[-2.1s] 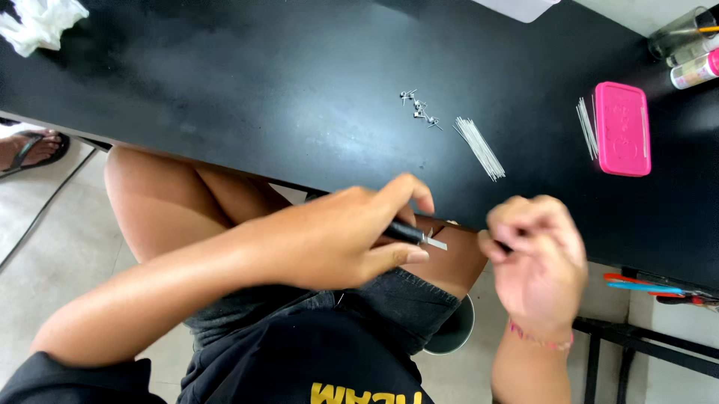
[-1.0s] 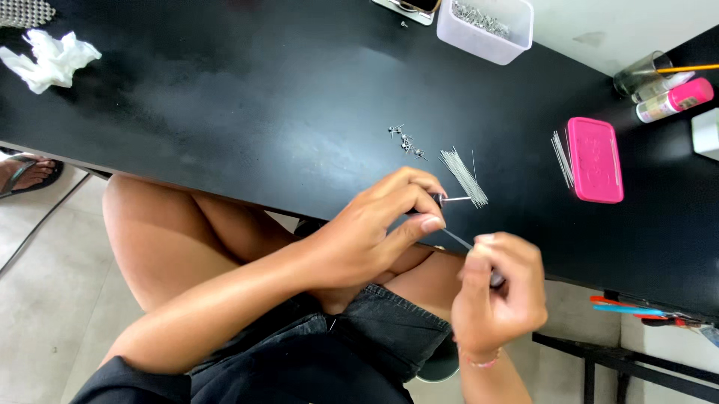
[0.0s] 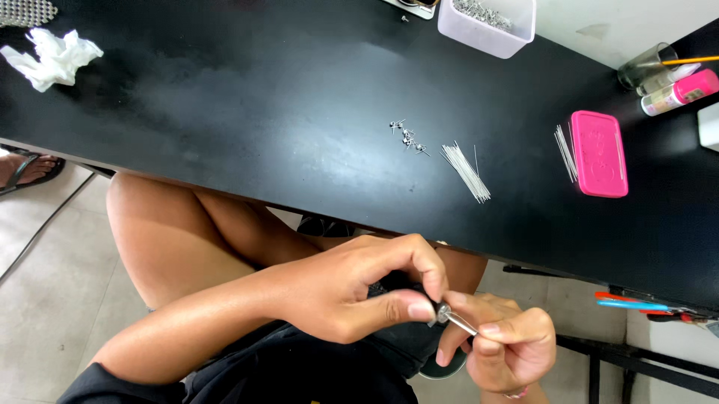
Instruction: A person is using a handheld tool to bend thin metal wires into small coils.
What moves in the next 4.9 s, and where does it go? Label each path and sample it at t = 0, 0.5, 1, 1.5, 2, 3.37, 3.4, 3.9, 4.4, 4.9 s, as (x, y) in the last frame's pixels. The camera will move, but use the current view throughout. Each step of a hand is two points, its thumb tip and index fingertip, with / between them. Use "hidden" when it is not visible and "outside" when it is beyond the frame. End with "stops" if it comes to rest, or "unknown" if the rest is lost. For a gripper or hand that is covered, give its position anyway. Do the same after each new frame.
black-handled coiling tool with metal rod: (434, 307) (427, 276) (423, 277) (430, 279) (414, 259) (400, 254) stops
short black winding cap tool: hidden hidden (487, 292) (466, 287) (462, 290) hidden hidden (449, 294) (465, 303) (448, 289)
thin metal wire: (463, 323) (461, 290) (459, 251) (450, 241) (452, 326) (459, 306) (459, 306) hidden hidden hidden
left hand: (427, 298)/(429, 290) (428, 291)/(461, 287) (431, 289)/(447, 277) (437, 295)/(458, 270) (443, 270)/(431, 276) (444, 272)/(425, 278) (448, 276)/(427, 279) (457, 291)/(416, 277) (415, 260)/(412, 282) (424, 263)/(419, 266)
right hand: (488, 336)/(481, 329) (509, 269)/(504, 292) (502, 296)/(500, 282) (461, 302)/(491, 276) (464, 249)/(472, 317) (464, 289)/(448, 247) (470, 287)/(448, 242) (459, 292)/(481, 270) (450, 292)/(449, 261) (437, 297)/(447, 290)

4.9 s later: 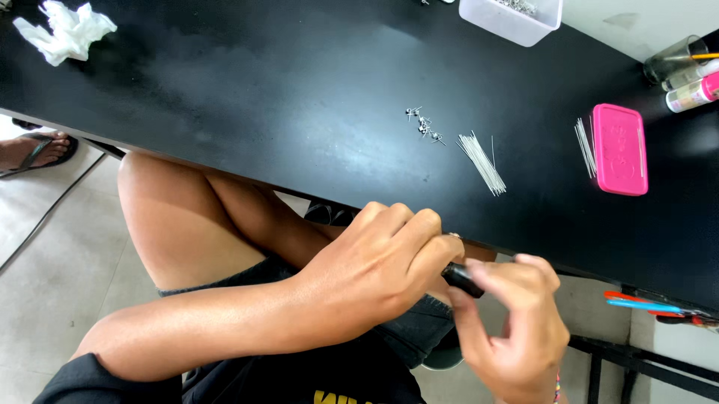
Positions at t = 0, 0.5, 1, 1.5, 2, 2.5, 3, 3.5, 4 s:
black-handled coiling tool with metal rod: (413, 241) (412, 240) (430, 253) (428, 255) (407, 236) (416, 248) (425, 250) (437, 252) (450, 255)
short black winding cap tool: (463, 279) (477, 294) (469, 283) (471, 302) (478, 283) (521, 256) (505, 193) (502, 242) hidden
thin metal wire: hidden hidden hidden hidden hidden hidden hidden (456, 200) (480, 268)
left hand: (441, 252)/(436, 254) (433, 245)/(430, 268) (426, 237)/(432, 260) (452, 259)/(457, 267) (467, 299)/(459, 274) (429, 258)/(433, 227) (433, 163)/(399, 105) (451, 180)/(457, 149) (439, 243)/(435, 237)
right hand: (451, 288)/(462, 280) (468, 291)/(464, 251) (458, 290)/(468, 258) (495, 275)/(470, 235) (510, 252)/(435, 227) (542, 257)/(551, 238) (488, 174)/(492, 178) (473, 215)/(468, 230) (516, 283)/(521, 287)

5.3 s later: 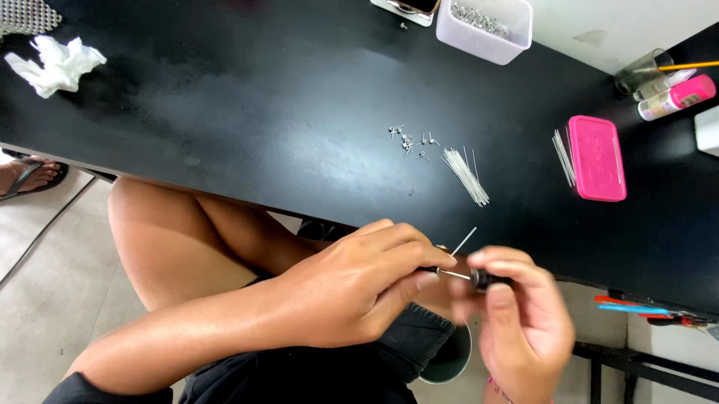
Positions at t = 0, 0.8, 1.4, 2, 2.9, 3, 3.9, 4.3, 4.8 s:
black-handled coiling tool with metal rod: (428, 269) (432, 278) (394, 244) (402, 253) (413, 267) (410, 262) (395, 256) stops
short black winding cap tool: (492, 281) (464, 282) (459, 281) (447, 294) (454, 293) (453, 289) (447, 293) (444, 294) (446, 312)
thin metal wire: (463, 241) (450, 232) (438, 306) (434, 307) (429, 309) (434, 297) (457, 288) hidden hidden
left hand: (421, 272)/(455, 266) (435, 288)/(453, 267) (438, 258)/(426, 265) (451, 280)/(407, 282) (454, 283)/(415, 275) (430, 264)/(431, 261) (436, 273)/(431, 275) (433, 269)/(411, 272) (430, 274)/(421, 275)
right hand: (494, 282)/(488, 258) (451, 289)/(477, 269) (478, 311)/(447, 248) (463, 277)/(474, 250) (497, 319)/(447, 255) (453, 292)/(459, 265) (459, 295)/(453, 239) (439, 303)/(451, 293) (475, 291)/(458, 257)

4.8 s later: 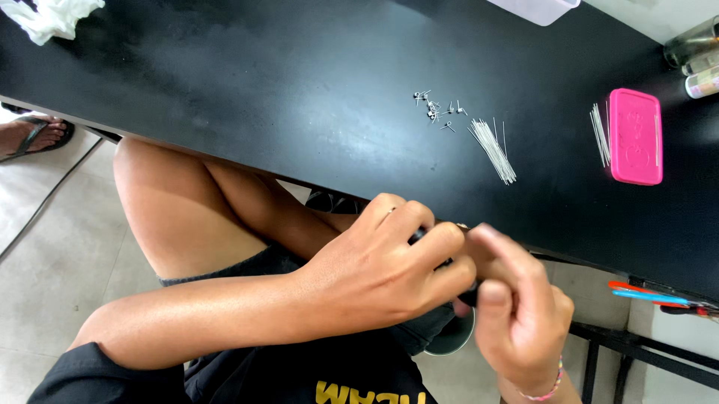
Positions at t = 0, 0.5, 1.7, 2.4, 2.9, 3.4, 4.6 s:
black-handled coiling tool with metal rod: (419, 233) (435, 246) (413, 239) (422, 159) (426, 127) (456, 232) (459, 257)
short black winding cap tool: (470, 295) (476, 279) (492, 284) (512, 190) (510, 197) hidden hidden
left hand: (460, 255)/(449, 256) (481, 269)/(438, 251) (472, 333)/(478, 278) (404, 146)/(411, 137) (437, 154)/(424, 123) (447, 227)/(442, 221) (465, 281)/(496, 280)
right hand: (504, 275)/(485, 237) (510, 302)/(485, 227) (528, 246)/(450, 218) (495, 170)/(494, 158) (505, 164)/(504, 181) (533, 262)/(526, 261) (515, 262)/(512, 287)

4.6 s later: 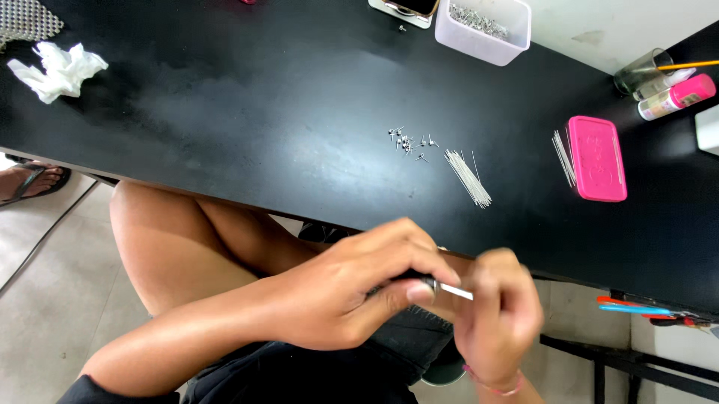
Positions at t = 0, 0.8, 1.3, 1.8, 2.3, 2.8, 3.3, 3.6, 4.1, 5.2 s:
short black winding cap tool: hidden (473, 295) (460, 289) (459, 289) (454, 300) (460, 308) (442, 297) (456, 318) (453, 317) (450, 318)
thin metal wire: hidden (457, 249) (436, 336) hidden hidden hidden hidden hidden hidden (454, 294)
left hand: (424, 300)/(455, 299) (429, 288)/(445, 277) (453, 291)/(429, 279) (420, 255)/(424, 265) (441, 277)/(403, 294) (421, 267)/(414, 284) (423, 268)/(411, 280) (419, 268)/(410, 292) (446, 295)/(411, 301) (426, 270)/(414, 295)
right hand: (487, 283)/(487, 307) (485, 300)/(486, 291) (461, 251)/(463, 309) (446, 289)/(458, 291) (476, 281)/(471, 251) (451, 302)/(448, 266) (437, 308)/(452, 301) (480, 284)/(468, 250) (464, 314)/(431, 260) (468, 298)/(425, 260)

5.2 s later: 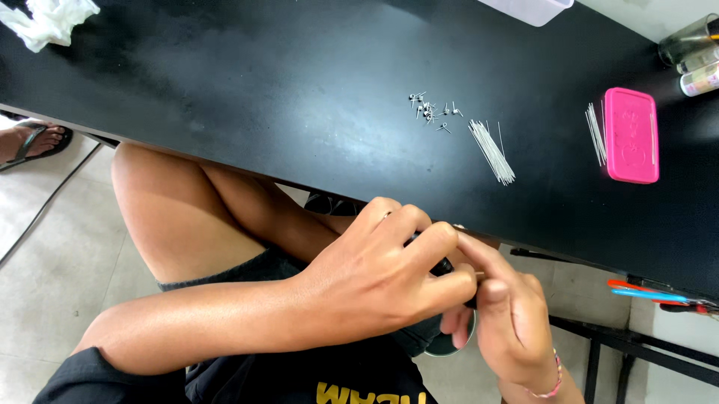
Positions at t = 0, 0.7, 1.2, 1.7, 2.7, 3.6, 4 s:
black-handled coiling tool with metal rod: (434, 258) (432, 253) (405, 237) (422, 245) (408, 150) (451, 293) (455, 292)
short black winding cap tool: (472, 300) (475, 292) (490, 287) (540, 238) (511, 177) (492, 314) (490, 320)
left hand: (451, 249)/(438, 275) (457, 253)/(441, 264) (482, 288)/(478, 264) (433, 263)/(439, 229) (424, 168)/(406, 151) (440, 270)/(438, 264) (442, 278)/(441, 266)
right hand: (495, 280)/(445, 236) (500, 269)/(477, 233) (517, 246)/(434, 224) (550, 245)/(560, 216) (503, 160)/(505, 165) (523, 309)/(512, 304) (512, 322)/(503, 311)

